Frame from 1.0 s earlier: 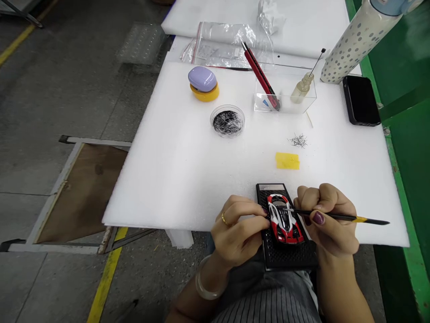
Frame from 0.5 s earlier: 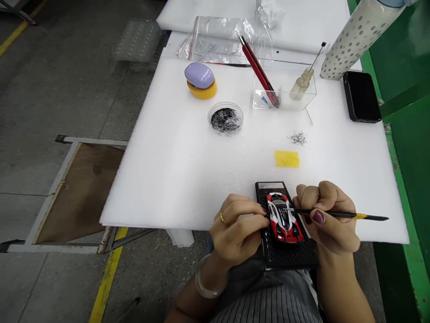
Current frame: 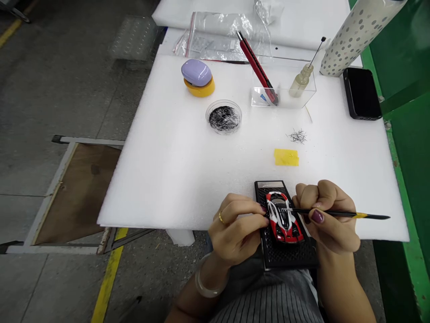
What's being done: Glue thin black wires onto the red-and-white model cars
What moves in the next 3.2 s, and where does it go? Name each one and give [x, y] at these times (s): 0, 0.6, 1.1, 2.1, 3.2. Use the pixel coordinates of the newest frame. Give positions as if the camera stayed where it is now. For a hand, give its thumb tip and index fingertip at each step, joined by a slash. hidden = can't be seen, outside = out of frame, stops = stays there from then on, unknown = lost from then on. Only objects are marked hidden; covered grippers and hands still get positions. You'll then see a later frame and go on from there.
red-and-white model car on black base: [284, 220] [283, 220] [321, 216] [329, 212] [332, 214]
black tweezers with yellow band: [339, 214] [341, 214] [415, 244] [382, 218] [374, 217]
left hand: [260, 214]/[268, 224] [260, 215]/[267, 224] [314, 219]/[324, 233] [326, 221]/[324, 200] [328, 227]/[329, 202]
right hand: [312, 213]/[323, 218] [319, 212]/[327, 216] [384, 210]/[361, 207] [345, 214]/[347, 201] [341, 218]/[336, 204]

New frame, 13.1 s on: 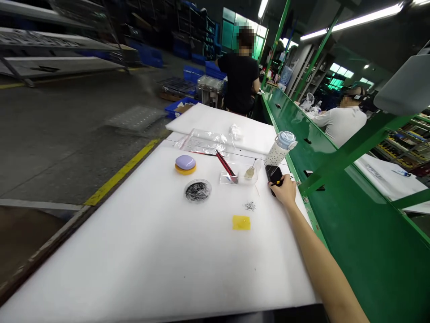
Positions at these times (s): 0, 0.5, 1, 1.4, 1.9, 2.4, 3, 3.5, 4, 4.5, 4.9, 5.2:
red-and-white model car on black base: [319, 187] [319, 187] [319, 187] [319, 187] [326, 196] [326, 200] [258, 280] [236, 285] [234, 291] [237, 294] [236, 297] [236, 298]
black tweezers with yellow band: [277, 182] [282, 182] [302, 184] [296, 187] [353, 198] [339, 205] [292, 321] [294, 245] [264, 171] [278, 234] [274, 236] [275, 238]
glue needle with black head: [254, 163] [254, 163] [254, 163] [254, 163] [254, 163] [254, 163] [254, 163] [254, 163] [256, 166] [252, 248] stops
right hand: [270, 183]/[280, 181] [275, 184]/[284, 182] [296, 179]/[296, 183] [287, 187]/[294, 187] [334, 185]/[334, 194] [327, 205]/[337, 206] [272, 301]/[287, 310] [271, 224]/[269, 229] [251, 163]/[258, 166] [256, 226]/[261, 235] [250, 230]/[257, 238] [250, 231]/[256, 240]

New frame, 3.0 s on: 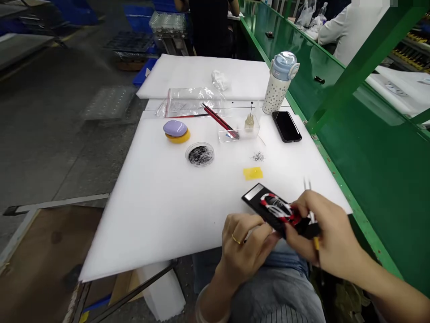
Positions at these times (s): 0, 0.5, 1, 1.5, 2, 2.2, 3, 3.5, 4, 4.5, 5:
red-and-white model car on black base: [277, 210] [259, 217] [258, 221] [261, 223] [261, 224] [261, 225] [259, 224] [261, 223] [258, 227] [253, 232] [254, 233]
black tweezers with yellow band: [314, 229] [310, 171] [265, 113] [291, 165] [287, 169] [289, 170] [289, 127] [289, 100] [285, 134] [283, 138] [284, 139]
glue needle with black head: [251, 109] [251, 109] [254, 110] [266, 185] [265, 185] [266, 186] [255, 135] [249, 108] stops
left hand: [271, 226]/[268, 229] [243, 224]/[250, 231] [243, 225]/[245, 230] [241, 225]/[247, 230] [243, 224]/[248, 231] [242, 225]/[247, 231] [240, 226]/[247, 230] [238, 227]/[247, 231] [244, 228]/[248, 231] stops
right hand: [293, 220]/[308, 222] [282, 158]/[280, 165] [248, 107]/[256, 108] [265, 164]/[273, 171] [260, 170]/[269, 176] [261, 171]/[269, 177] unknown

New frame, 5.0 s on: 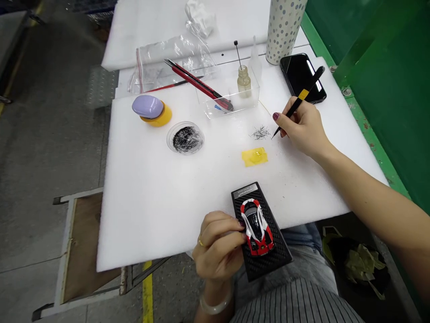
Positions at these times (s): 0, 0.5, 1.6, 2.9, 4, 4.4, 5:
black tweezers with yellow band: [298, 101] [296, 104] [312, 92] [310, 95] [314, 141] [313, 140] [299, 141]
thin black wire: hidden hidden hidden [268, 125] [266, 155] [269, 154] [257, 152]
left hand: [242, 233]/[245, 237] [243, 234]/[244, 238] [244, 233]/[245, 237] [245, 238]/[246, 237] [247, 238]/[242, 228] stops
right hand: [266, 112]/[274, 120] [266, 116]/[273, 116] [281, 97]/[291, 104] [278, 103]/[297, 109] [270, 147]/[291, 151] [272, 146]/[292, 149] [262, 146]/[282, 149]

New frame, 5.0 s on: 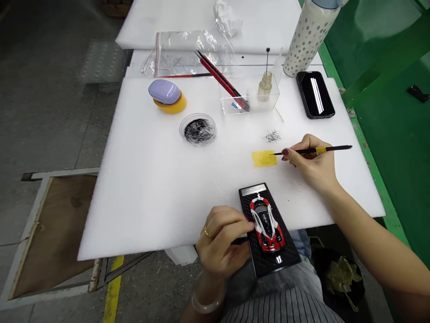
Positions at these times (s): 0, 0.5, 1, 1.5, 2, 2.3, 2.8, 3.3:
red-and-white model car on black base: [268, 228] [268, 228] [265, 222] [266, 221] [266, 221] [266, 221] [267, 221] [278, 222]
black tweezers with yellow band: [314, 150] [317, 149] [306, 194] [306, 195] [305, 196] [305, 196] [305, 196] [340, 191]
thin black wire: [271, 154] [274, 154] [264, 203] hidden hidden hidden hidden hidden
left hand: [257, 235]/[252, 226] [255, 233]/[252, 227] [251, 223]/[249, 224] [250, 223]/[249, 223] [251, 225]/[249, 223] [251, 225]/[249, 223] [251, 224]/[249, 223] [266, 224]/[267, 225]
right hand: [279, 149]/[294, 155] [283, 149]/[298, 155] [290, 191]/[303, 200] [290, 198]/[299, 203] [289, 197]/[298, 203] [288, 197]/[297, 202] [287, 197]/[299, 203] [337, 182]/[333, 190]

